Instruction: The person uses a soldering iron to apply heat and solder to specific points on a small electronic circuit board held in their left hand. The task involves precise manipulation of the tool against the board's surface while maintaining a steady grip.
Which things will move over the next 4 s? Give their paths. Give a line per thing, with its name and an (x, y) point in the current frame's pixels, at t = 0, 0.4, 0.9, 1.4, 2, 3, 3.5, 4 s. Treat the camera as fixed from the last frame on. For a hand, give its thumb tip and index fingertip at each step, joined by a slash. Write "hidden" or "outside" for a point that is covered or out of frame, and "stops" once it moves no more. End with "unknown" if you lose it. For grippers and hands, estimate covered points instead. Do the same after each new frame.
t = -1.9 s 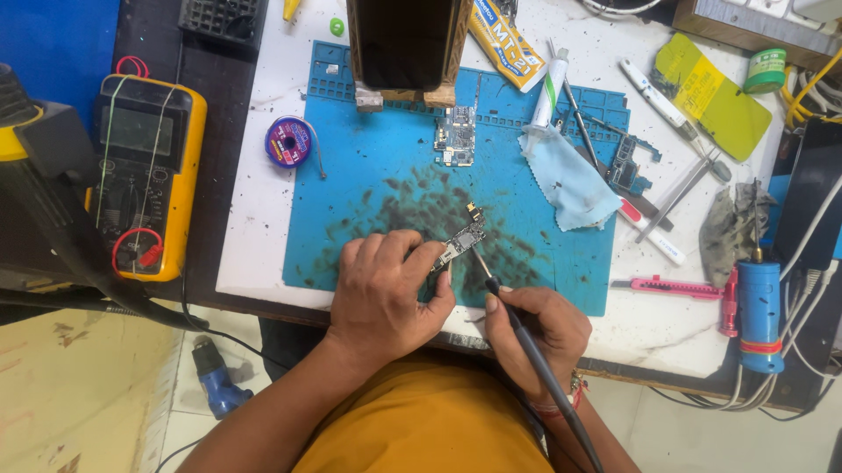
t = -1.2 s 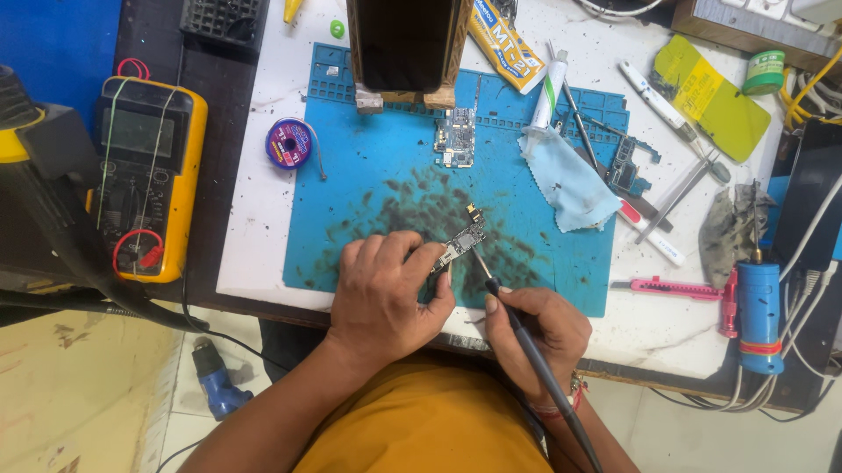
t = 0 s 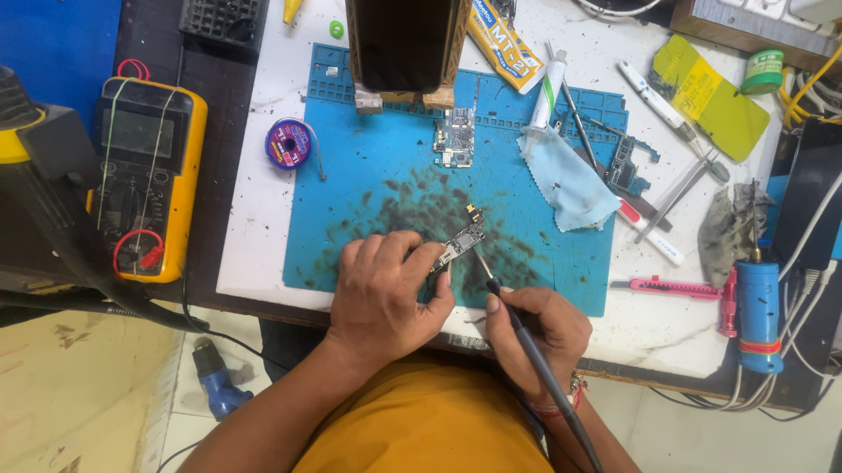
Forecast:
black soldering iron: (524, 338) (517, 340) (515, 340) (523, 339) (564, 321) (533, 333) stops
left hand: (444, 281)/(438, 248) (444, 281)/(438, 248) (445, 280)/(439, 247) (445, 281)/(438, 248) (437, 279)/(473, 248) (455, 265)/(448, 237) stops
right hand: (495, 297)/(507, 297) (487, 304)/(501, 301) (485, 307)/(499, 301) (494, 300)/(508, 299) (543, 288)/(561, 276) (505, 294)/(517, 294) stops

